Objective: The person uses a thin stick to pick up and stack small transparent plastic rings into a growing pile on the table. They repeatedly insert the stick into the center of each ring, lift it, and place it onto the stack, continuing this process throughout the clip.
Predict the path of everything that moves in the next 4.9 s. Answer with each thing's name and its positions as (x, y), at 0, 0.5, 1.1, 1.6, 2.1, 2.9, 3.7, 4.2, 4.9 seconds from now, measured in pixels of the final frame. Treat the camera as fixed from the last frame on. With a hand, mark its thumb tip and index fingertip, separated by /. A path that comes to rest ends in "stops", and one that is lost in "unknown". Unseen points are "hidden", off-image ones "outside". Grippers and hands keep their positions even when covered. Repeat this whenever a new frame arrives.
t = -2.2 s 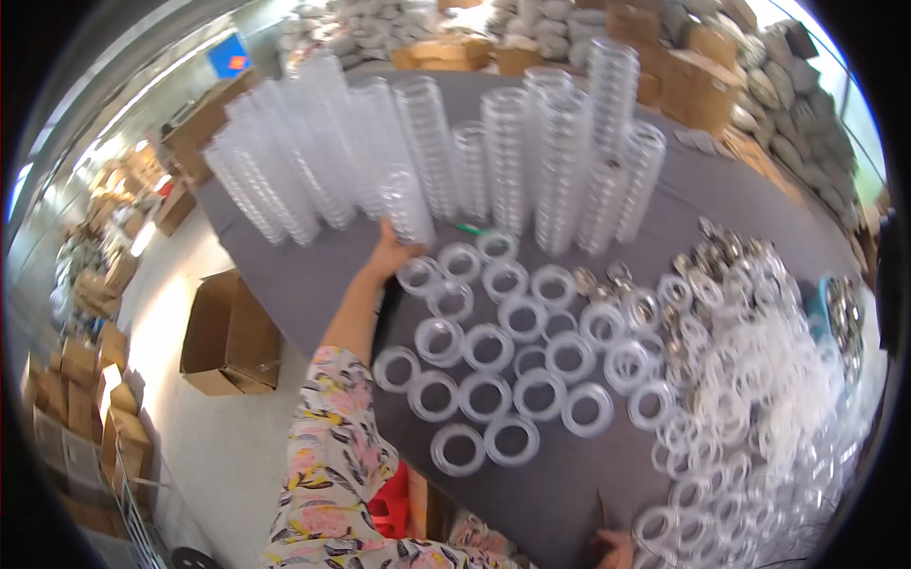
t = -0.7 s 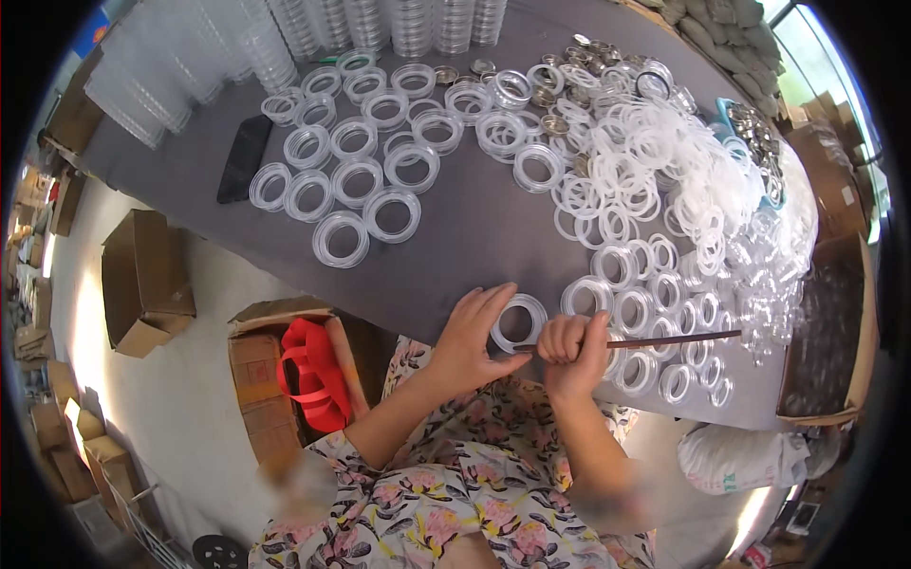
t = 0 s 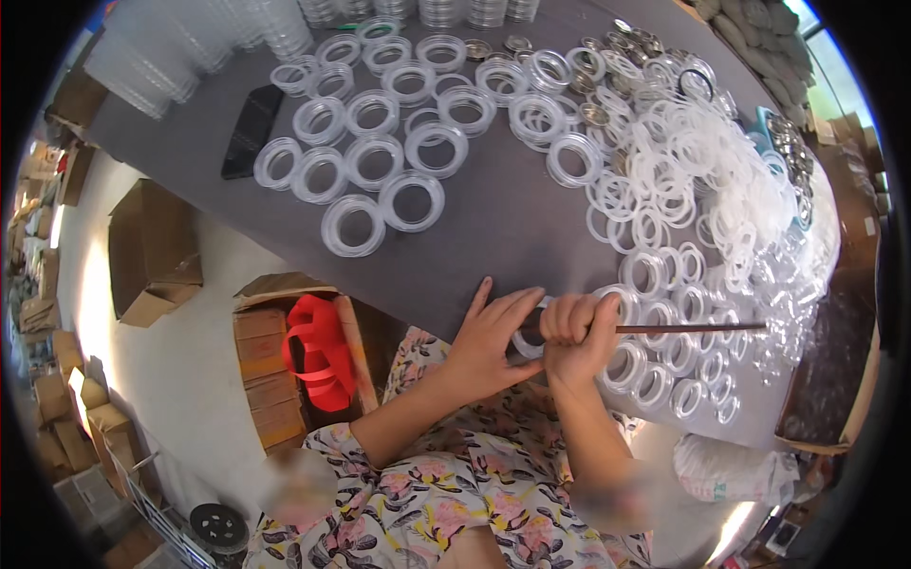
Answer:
thin brown stick: (643, 329) (702, 388) (673, 357) (689, 341) (670, 358) (673, 341) (653, 333) (649, 316) (700, 391)
clear plastic ring: (411, 201) (545, 309) (548, 333) (550, 329) (548, 329) (532, 324) (525, 322) (525, 320) hidden
clear plastic ring: (353, 226) (353, 226) (353, 226) (353, 226) (353, 226) (353, 226) (353, 226) (353, 226) (534, 313)
left hand: (540, 359)/(536, 287) (514, 337)/(538, 321) (550, 369)/(556, 294) (553, 364)/(555, 291) (550, 364)/(560, 301) (528, 361)/(524, 338) (536, 355)/(532, 285) (539, 357)/(529, 280) (512, 351)/(531, 347)
right hand: (620, 297)/(586, 344) (716, 352)/(658, 382) (649, 314)/(607, 350) (651, 311)/(617, 358) (652, 319)/(612, 371) (653, 305)/(617, 359) (623, 295)/(585, 350) (610, 286)/(582, 345) (715, 352)/(653, 384)

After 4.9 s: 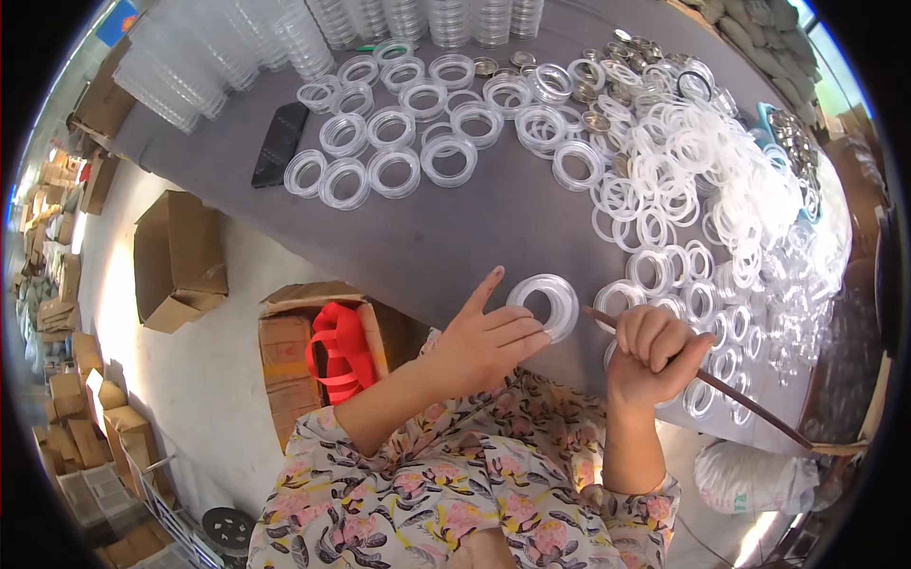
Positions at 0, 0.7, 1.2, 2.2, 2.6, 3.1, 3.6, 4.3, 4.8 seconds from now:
thin brown stick: (703, 376) (682, 339) (677, 316) (715, 376) (674, 325) (661, 310) (676, 344) (721, 369) (702, 328)
clear plastic ring: (448, 161) (448, 161) (448, 161) (545, 315) (545, 320) (540, 319) (549, 312) hidden hidden
clear plastic ring: (393, 172) (393, 172) (393, 172) (393, 172) (393, 172) (393, 172) (414, 173) (557, 315) (556, 315)
left hand: (523, 346)/(541, 342) (557, 357)/(547, 279) (556, 356)/(544, 280) (523, 360)/(553, 339) (556, 365)/(552, 275) (553, 366)/(549, 270) (431, 207)/(442, 180) (524, 357)/(550, 342) (562, 360)/(562, 272)
right hand: (715, 335)/(657, 371) (651, 291)/(620, 339) (626, 262)/(603, 313) (723, 327)/(665, 376) (653, 282)/(609, 338) (636, 268)/(596, 329) (670, 301)/(621, 348) (739, 329)/(679, 374) (669, 269)/(625, 324)

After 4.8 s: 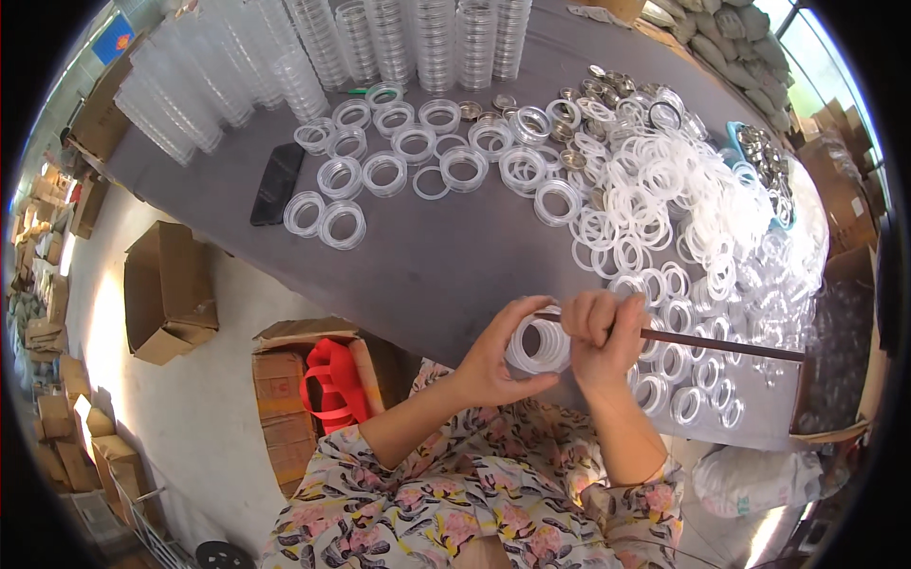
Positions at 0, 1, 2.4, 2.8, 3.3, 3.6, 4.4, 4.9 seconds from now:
thin brown stick: (672, 337) (687, 374) (690, 333) (696, 372) (729, 386) (706, 387) (680, 326) (704, 381)
clear plastic ring: (342, 225) (368, 221) (548, 338) (550, 344) hidden hidden hidden hidden
clear plastic ring: (305, 213) (305, 213) (305, 213) (305, 213) (554, 308) (558, 336) (554, 337) (564, 338)
left hand: (550, 380)/(545, 300) (390, 254)/(388, 227) (562, 380)/(552, 296) (405, 264)/(367, 221) (508, 346)/(539, 339) (542, 383)/(565, 336) (565, 386)/(559, 293) (544, 226)/(560, 209)
right hand: (638, 290)/(603, 341) (691, 333)/(639, 372) (632, 288)/(611, 336) (699, 326)/(650, 378) (750, 344)/(688, 385) (741, 343)/(683, 403) (663, 289)/(628, 357) (745, 350)/(685, 397)

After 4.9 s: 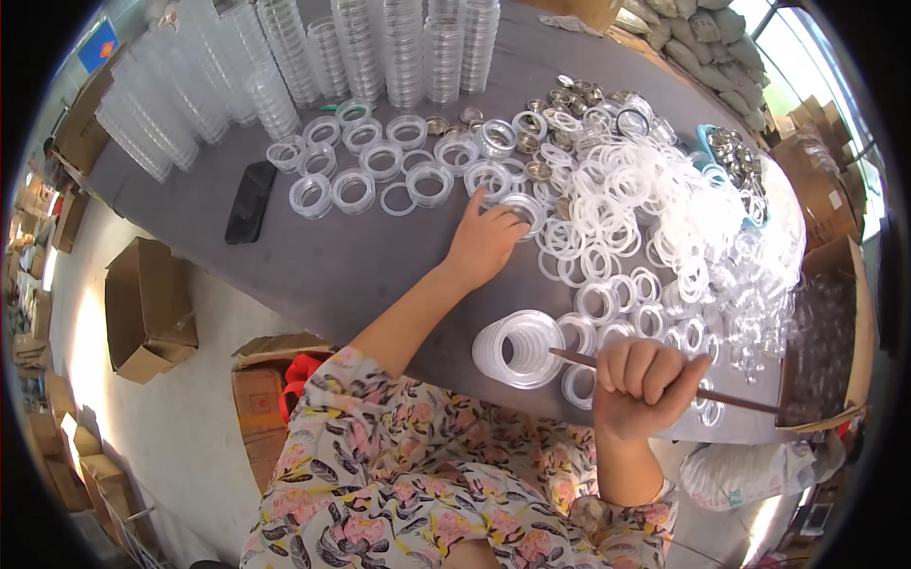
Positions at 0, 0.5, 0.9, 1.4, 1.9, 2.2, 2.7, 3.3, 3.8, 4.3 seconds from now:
thin brown stick: (672, 385) (716, 399) (678, 370) (678, 336) (714, 383) (721, 394) (719, 389) (730, 351) (731, 396) (747, 346)
clear plastic ring: (521, 216) (527, 340) (533, 355) (536, 350) (537, 352) (537, 352) hidden hidden hidden hidden
clear plastic ring: (487, 182) (487, 182) (487, 182) (487, 182) (487, 182) (490, 182) (549, 347) (548, 366) (548, 350) (546, 355)
left hand: (512, 238)/(526, 221) (488, 379)/(522, 379) (541, 400)/(540, 302) (544, 395)/(543, 305) (526, 306)/(522, 235) (493, 212)/(502, 194) (505, 380)/(533, 381) (548, 413)/(562, 313) (553, 400)/(561, 299) (557, 404)/(554, 306)
right hand: (713, 353)/(653, 401) (761, 365)/(694, 412) (675, 325)/(630, 401) (644, 287)/(625, 370) (737, 343)/(671, 393) (745, 355)/(680, 400) (767, 353)/(701, 408) (669, 292)/(629, 361) (698, 322)/(655, 387) (744, 285)/(701, 378)

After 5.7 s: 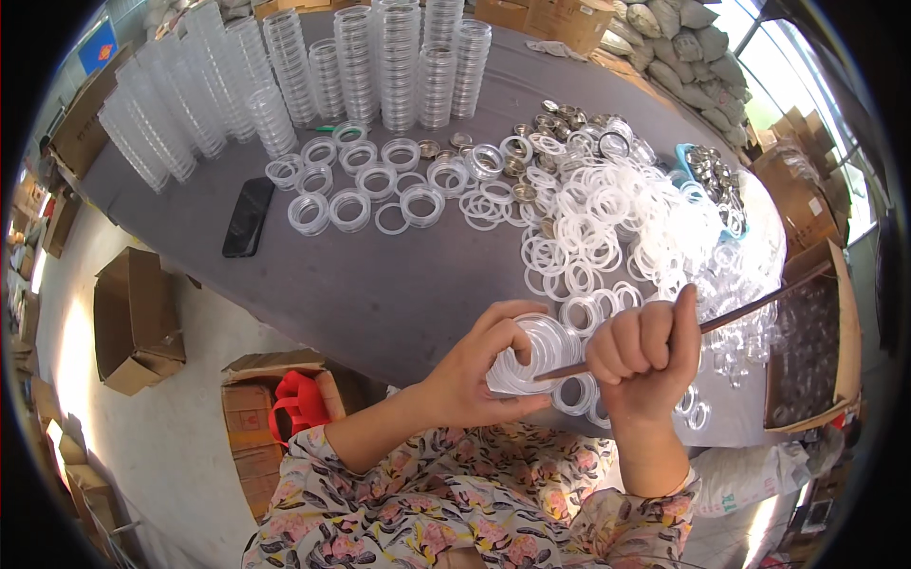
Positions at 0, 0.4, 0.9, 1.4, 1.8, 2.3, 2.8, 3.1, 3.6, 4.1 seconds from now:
thin brown stick: (695, 330) (668, 338) (661, 352) (711, 391) (724, 397) (677, 342) (687, 314) (723, 303) (700, 361) (737, 364)
clear plastic ring: (421, 205) (421, 205) (421, 205) (420, 203) (547, 348) (545, 358) (547, 362) (543, 353) (539, 349) hidden
clear plastic ring: (349, 211) (349, 211) (349, 211) (349, 211) (349, 211) (349, 211) (349, 211) (349, 211) (347, 206) (552, 339)
left hand: (540, 399)/(534, 350) (544, 400)/(524, 295) (542, 405)/(522, 294) (436, 232)/(437, 211) (503, 378)/(525, 378) (547, 408)/(556, 304) (548, 408)/(553, 312) (547, 402)/(551, 302) (390, 222)/(372, 196) (512, 358)/(540, 354)
right hand: (684, 282)/(659, 367) (653, 289)/(616, 357) (643, 296)/(604, 364) (728, 348)/(662, 402) (757, 355)/(689, 405) (672, 286)/(631, 368) (647, 272)/(635, 361) (657, 260)/(639, 349) (702, 312)/(656, 391) (767, 317)/(716, 382)

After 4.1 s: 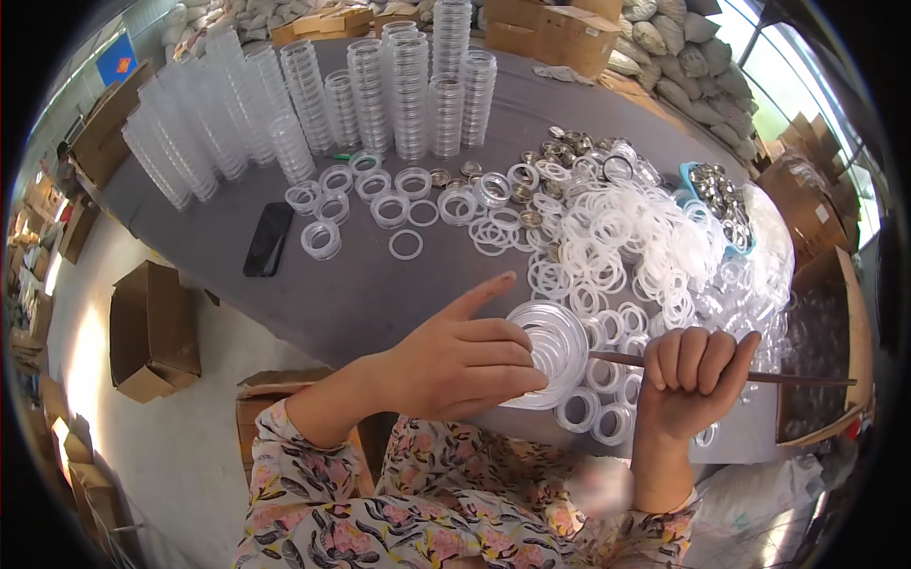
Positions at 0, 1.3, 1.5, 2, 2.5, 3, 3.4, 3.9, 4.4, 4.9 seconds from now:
thin brown stick: (726, 374) (716, 323) (725, 285) (695, 356) (734, 363) (715, 361) (753, 327) (679, 246) (675, 286) (703, 349)
clear plastic ring: (541, 351) (547, 361) (549, 358) (556, 366) hidden hidden hidden hidden hidden hidden
clear plastic ring: (320, 239) (320, 239) (320, 239) (319, 238) (556, 344) (568, 363) (562, 357) (572, 367) (561, 360) (563, 358)
left hand: (509, 371)/(534, 367) (554, 417)/(561, 315) (556, 413)/(557, 310) (336, 257)/(325, 237) (511, 369)/(537, 367) (563, 415)/(567, 302) (558, 413)/(564, 306) (565, 414)/(569, 306) (565, 409)/(565, 303) (425, 219)/(408, 196)
right hand: (755, 326)/(705, 392) (655, 255)/(623, 345) (639, 264)/(639, 362) (691, 301)/(657, 384) (759, 319)/(714, 377) (717, 305)/(677, 393) (709, 271)/(682, 365) (637, 204)/(642, 311) (662, 224)/(652, 323) (739, 292)/(688, 372)

